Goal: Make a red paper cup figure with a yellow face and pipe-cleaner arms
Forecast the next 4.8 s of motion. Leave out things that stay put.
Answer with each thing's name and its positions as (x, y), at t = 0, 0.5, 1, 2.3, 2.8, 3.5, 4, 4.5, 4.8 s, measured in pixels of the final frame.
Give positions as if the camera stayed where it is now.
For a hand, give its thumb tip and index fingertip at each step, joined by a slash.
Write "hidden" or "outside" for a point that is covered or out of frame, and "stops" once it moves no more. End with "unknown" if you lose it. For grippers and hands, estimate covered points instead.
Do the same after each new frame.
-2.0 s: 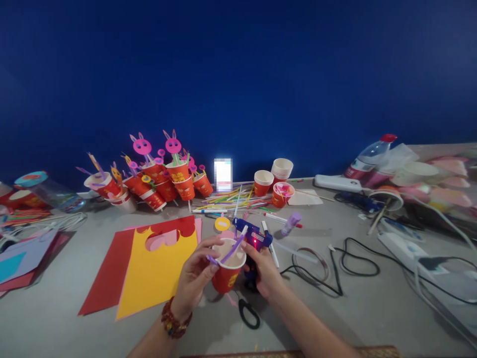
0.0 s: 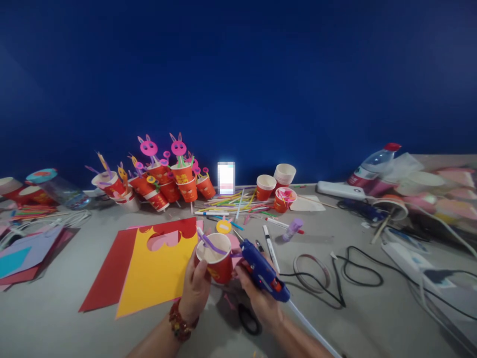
red paper cup with straw and purple pipe-cleaner arms: hidden (215, 264) (217, 268) (217, 272) (218, 268) (221, 262) (219, 263) (225, 283) (230, 287)
blue hot glue gun: (262, 271) (268, 270) (264, 282) (254, 274) (253, 275) (253, 274) (255, 278) (279, 256) (277, 255)
right hand: (237, 266)/(243, 265) (235, 271)/(240, 265) (234, 274)/(239, 275) (233, 272)/(238, 272) (232, 274)/(232, 268) (232, 272)/(232, 268) (231, 278)/(231, 269) (253, 253)/(252, 254) (252, 249)/(258, 250)

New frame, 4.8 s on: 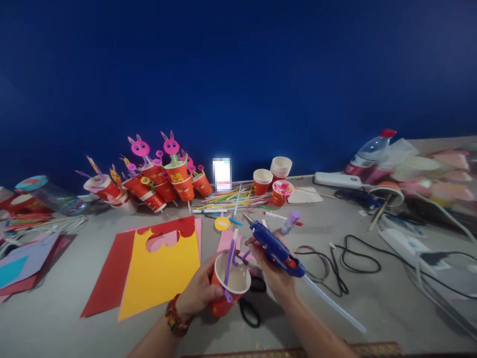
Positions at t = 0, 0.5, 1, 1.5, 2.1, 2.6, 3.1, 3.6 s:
red paper cup with straw and purple pipe-cleaner arms: (229, 283) (235, 277) (233, 278) (216, 264) (218, 261) (218, 264) (217, 268) (218, 270)
blue hot glue gun: (275, 249) (263, 248) (270, 246) (251, 286) (253, 284) (256, 294) (275, 259) (278, 288)
left hand: (222, 293)/(236, 254) (237, 303)/(237, 251) (234, 311)/(233, 251) (216, 268)/(213, 237) (227, 279)/(212, 238) (225, 282)/(212, 242) (213, 295)/(216, 248) (215, 305)/(217, 246)
right hand: (250, 245)/(256, 245) (240, 255)/(247, 252) (244, 253)/(246, 248) (230, 278)/(239, 283) (230, 280)/(238, 282) (231, 285)/(240, 291) (247, 258)/(246, 256) (258, 295)/(269, 297)

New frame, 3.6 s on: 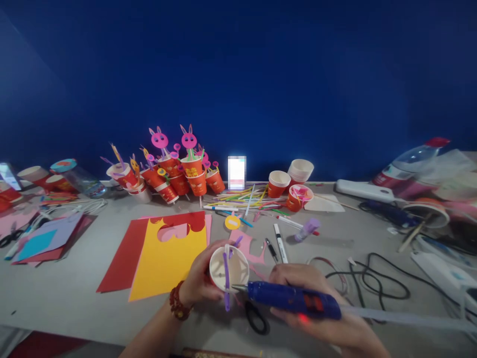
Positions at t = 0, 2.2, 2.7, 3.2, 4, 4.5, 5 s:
red paper cup with straw and purple pipe-cleaner arms: (227, 270) (229, 269) (229, 269) (230, 272) (225, 274) (227, 280) (229, 284)
blue hot glue gun: (292, 300) (285, 298) (286, 297) (300, 290) (446, 281) (347, 216) (345, 217)
left hand: (222, 305)/(227, 245) (232, 303)/(225, 243) (231, 305)/(227, 244) (234, 307)/(228, 246) (218, 284)/(226, 248) (218, 278)/(231, 249) (215, 281)/(238, 257)
right hand: (270, 304)/(282, 308) (273, 300)/(288, 303) (277, 299)/(281, 303) (285, 313)/(283, 294) (393, 261)/(400, 271) (345, 222)/(347, 216) unknown

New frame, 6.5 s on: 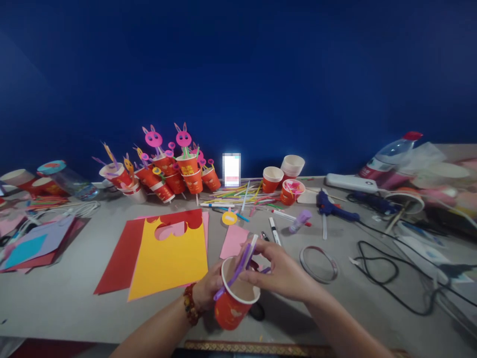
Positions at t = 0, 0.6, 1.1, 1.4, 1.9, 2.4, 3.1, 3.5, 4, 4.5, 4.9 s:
red paper cup with straw and purple pipe-cleaner arms: (236, 293) (232, 276) (232, 270) (231, 270) (231, 272) (229, 270) (237, 293) (236, 291) (235, 288) (235, 287) (232, 285)
left hand: (223, 280)/(250, 268) (231, 268)/(243, 248) (226, 281)/(236, 243) (227, 289)/(237, 243) (227, 287)/(238, 249) (229, 293)/(237, 246) (219, 286)/(250, 268) (219, 274)/(249, 273) (222, 275)/(247, 265) (224, 279)/(246, 263) (222, 270)/(244, 261)
right hand: (240, 272)/(240, 263) (237, 276)/(232, 276) (238, 274)/(239, 284) (236, 276)/(239, 286) (237, 284)/(231, 289) (237, 285)/(235, 291) (242, 267)/(245, 263) (242, 277)/(248, 276) (241, 273)/(243, 274) (239, 277)/(241, 274) (240, 280)/(244, 278)

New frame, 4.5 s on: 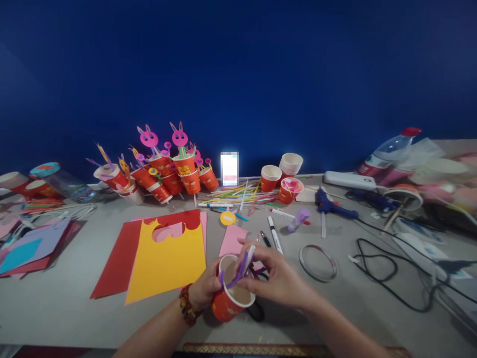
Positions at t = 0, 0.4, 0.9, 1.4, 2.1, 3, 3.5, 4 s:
red paper cup with straw and purple pipe-cleaner arms: (233, 288) (230, 286) (231, 287) (234, 299) (234, 292) (235, 287) (229, 287) hidden
left hand: (221, 282)/(244, 264) (220, 272)/(242, 262) (220, 275)/(242, 264) (216, 321)/(242, 281) (216, 297)/(244, 270) (222, 295)/(248, 269) (212, 283)/(243, 264) unknown
right hand: (237, 279)/(239, 276) (238, 282)/(242, 280) (239, 285)/(242, 282) (242, 304)/(238, 299) (237, 293)/(241, 287) (232, 289)/(234, 284) (237, 287)/(236, 265) (251, 271)/(242, 265)

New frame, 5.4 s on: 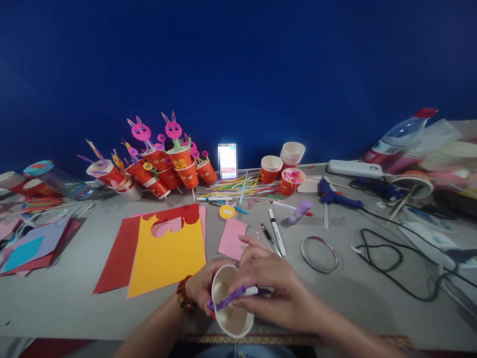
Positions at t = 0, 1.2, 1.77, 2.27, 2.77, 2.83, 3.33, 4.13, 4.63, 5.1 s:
red paper cup with straw and purple pipe-cleaner arms: (231, 300) (230, 297) (232, 290) (230, 297) (231, 304) (232, 304) (232, 300) (229, 294) stops
left hand: (209, 320)/(239, 283) (208, 320)/(240, 275) (214, 300)/(246, 269) (202, 317)/(240, 277) (203, 322)/(240, 281) (203, 324)/(241, 284) (205, 317)/(242, 275) (202, 310)/(239, 269) (206, 308)/(239, 267) (209, 306)/(240, 267)
right hand: (233, 304)/(229, 296) (232, 301)/(228, 302) (232, 292)/(233, 293) (244, 312)/(230, 275) (244, 310)/(233, 293) (243, 311)/(234, 296) (239, 297)/(236, 291) (233, 293)/(227, 293) (231, 296)/(226, 296) (234, 295)/(226, 298)

